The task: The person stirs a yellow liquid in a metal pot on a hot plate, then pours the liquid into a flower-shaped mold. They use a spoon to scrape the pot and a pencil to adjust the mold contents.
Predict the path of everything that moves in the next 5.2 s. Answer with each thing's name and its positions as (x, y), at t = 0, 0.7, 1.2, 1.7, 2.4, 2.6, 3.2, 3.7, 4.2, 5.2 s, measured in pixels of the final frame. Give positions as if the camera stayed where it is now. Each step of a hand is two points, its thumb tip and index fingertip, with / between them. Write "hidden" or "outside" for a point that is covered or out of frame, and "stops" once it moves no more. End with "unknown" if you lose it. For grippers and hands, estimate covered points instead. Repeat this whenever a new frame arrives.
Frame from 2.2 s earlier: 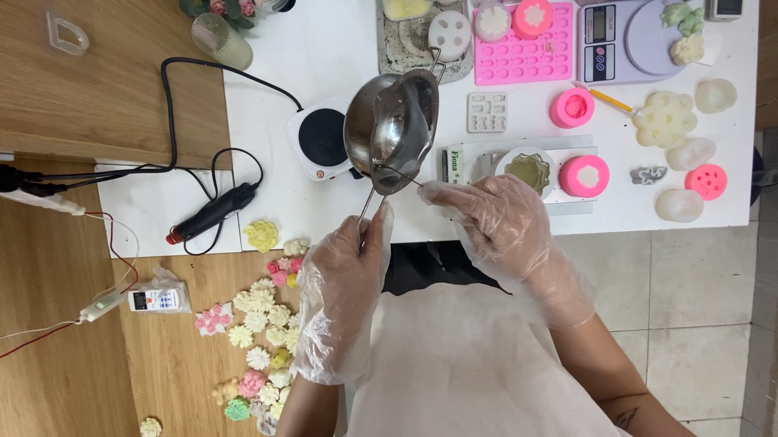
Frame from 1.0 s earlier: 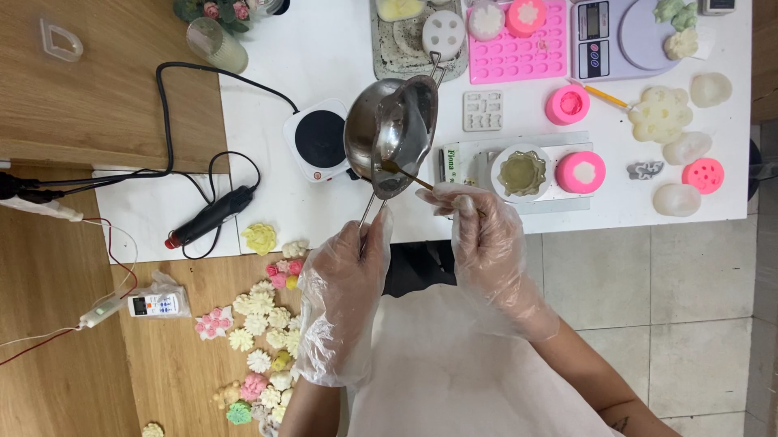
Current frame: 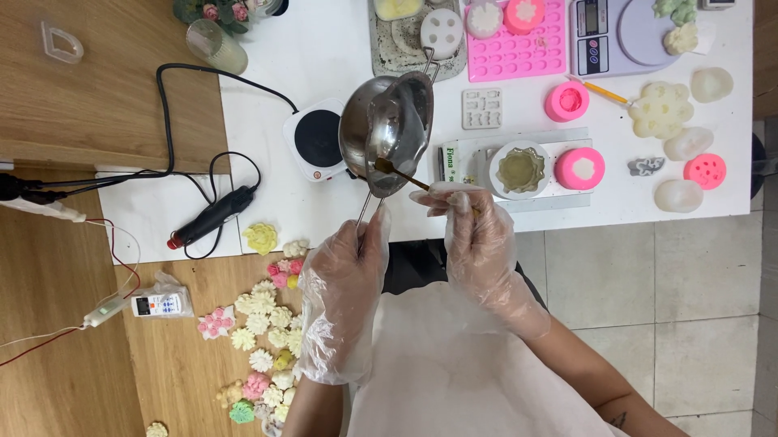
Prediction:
steel melting pot with wire handle: (385, 130) (385, 128) (380, 127) (381, 126) (383, 123) (381, 123) (381, 122) (325, 125) (328, 144) (329, 134)
long gold spoon: (419, 183) (425, 174) (421, 168) (421, 170) (419, 169) (419, 172) (430, 159) (469, 137) (433, 142) (385, 156)
left hand: (379, 215)/(367, 250) (378, 216)/(367, 243) (374, 219)/(364, 243) (373, 217)/(363, 243) (372, 216)/(364, 240) (371, 214)/(362, 240) (374, 214)/(365, 239) (338, 183)/(341, 208) (349, 192)/(352, 213) (351, 184)/(354, 189)
right hand: (458, 195)/(439, 192) (489, 176)/(463, 183) (472, 168)/(453, 175) (475, 167)/(452, 175) (476, 166)/(453, 174) (476, 168)/(455, 178) (494, 149)/(464, 157) (544, 147)/(513, 144) (510, 151)/(487, 155) (444, 170)/(435, 164)

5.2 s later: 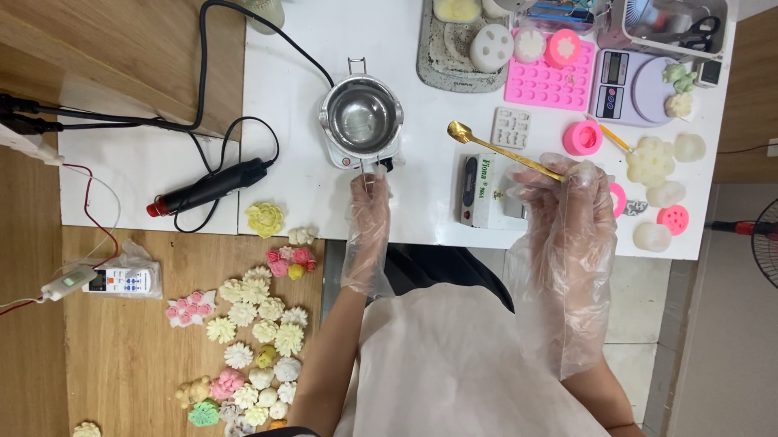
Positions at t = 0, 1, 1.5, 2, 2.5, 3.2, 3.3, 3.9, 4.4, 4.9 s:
long gold spoon: (506, 153) (424, 158) (392, 140) (422, 153) (457, 143) (446, 172) (448, 174) (453, 178) (455, 180) (361, 150)
yellow-handled craft knife: (614, 137) (614, 137) (614, 137) (581, 132) (655, 104) (546, 143) (545, 140) (543, 145) (543, 146) (616, 145)
left hand: (381, 174)/(378, 179) (436, 172)/(451, 167) (392, 149)/(403, 157) (419, 179)/(424, 184) (448, 172)/(458, 178) (450, 206)/(464, 202) (451, 210)/(465, 204) (455, 214)/(471, 211) (456, 216)/(468, 215) (367, 163)/(378, 170)
right hand: (587, 178)/(562, 170) (468, 211)/(441, 175) (721, 145)/(708, 135) (592, 133)/(589, 134) (653, 118)/(650, 121) (551, 164)/(551, 135) (550, 153)/(551, 129) (542, 154)/(542, 131) (537, 155)/(539, 129) (587, 148)/(595, 128)

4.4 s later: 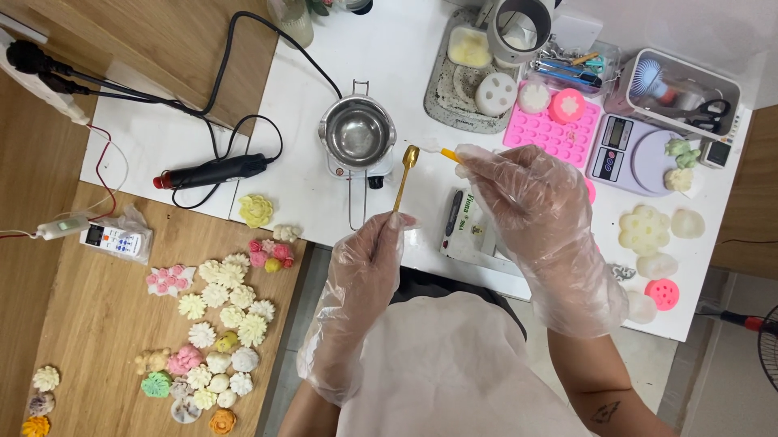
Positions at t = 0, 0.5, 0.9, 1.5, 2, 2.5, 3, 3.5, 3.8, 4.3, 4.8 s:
long gold spoon: (401, 188) (342, 157) stops
yellow-handled craft knife: (456, 157) (507, 160) (518, 187) (670, 236) (446, 173) (397, 156) (446, 156) (555, 150) (534, 156) stops
left hand: (397, 220)/(412, 225) (344, 170)/(355, 180) (348, 157)/(335, 193) (335, 273)/(336, 297) (391, 345)/(394, 359) (386, 358)/(390, 366) (389, 344)/(386, 355) (448, 303)/(438, 314) (458, 316)/(445, 335) (478, 312)/(460, 333) (429, 280)/(409, 292)
right hand: (471, 177)/(468, 150) (510, 175)/(513, 156) (526, 204)/(532, 186) (669, 247)/(686, 228) (462, 177)/(457, 169) (409, 156)/(407, 151) (462, 158)/(457, 149) (556, 154)/(560, 149) (591, 151)/(606, 136) unknown

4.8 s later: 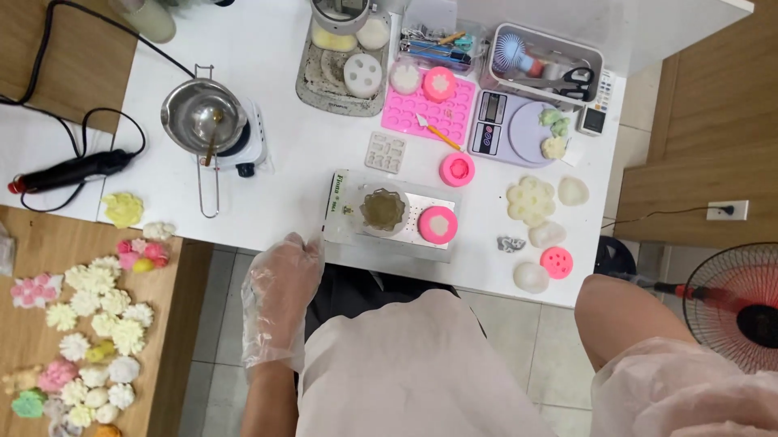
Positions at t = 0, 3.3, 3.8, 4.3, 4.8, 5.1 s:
right hand: (261, 327)/(322, 383) (430, 96)/(455, 80) (478, 121)/(482, 124) (455, 114)/(468, 120) (479, 130)/(463, 125) (467, 134)/(461, 131)

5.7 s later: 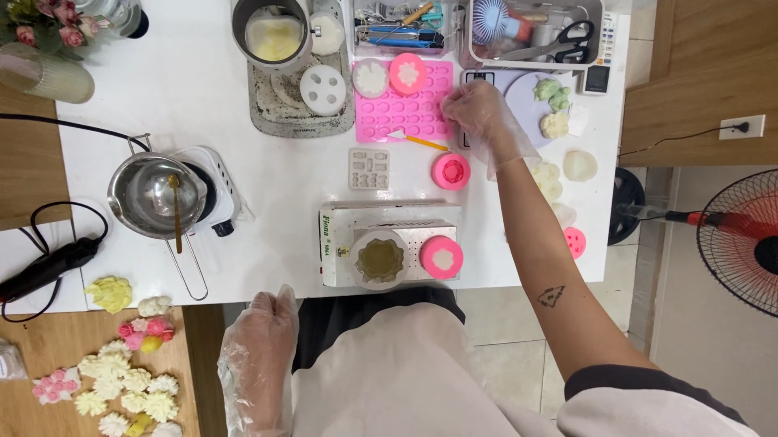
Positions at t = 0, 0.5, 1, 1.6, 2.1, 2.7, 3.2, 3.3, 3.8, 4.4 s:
round pink mold filled with white wax: (441, 257) (441, 257) (441, 257) (441, 257) (441, 257) (441, 257) (441, 257) (441, 257) (441, 257) (478, 156)
right hand: (443, 105)/(448, 112) (380, 130)/(384, 130) (376, 130)/(386, 128) (388, 122)/(389, 116) (442, 108)/(447, 107) (440, 114)/(440, 106) (387, 126)/(384, 120) (386, 126)/(383, 117) (450, 263)/(453, 199) (457, 179)/(481, 127)

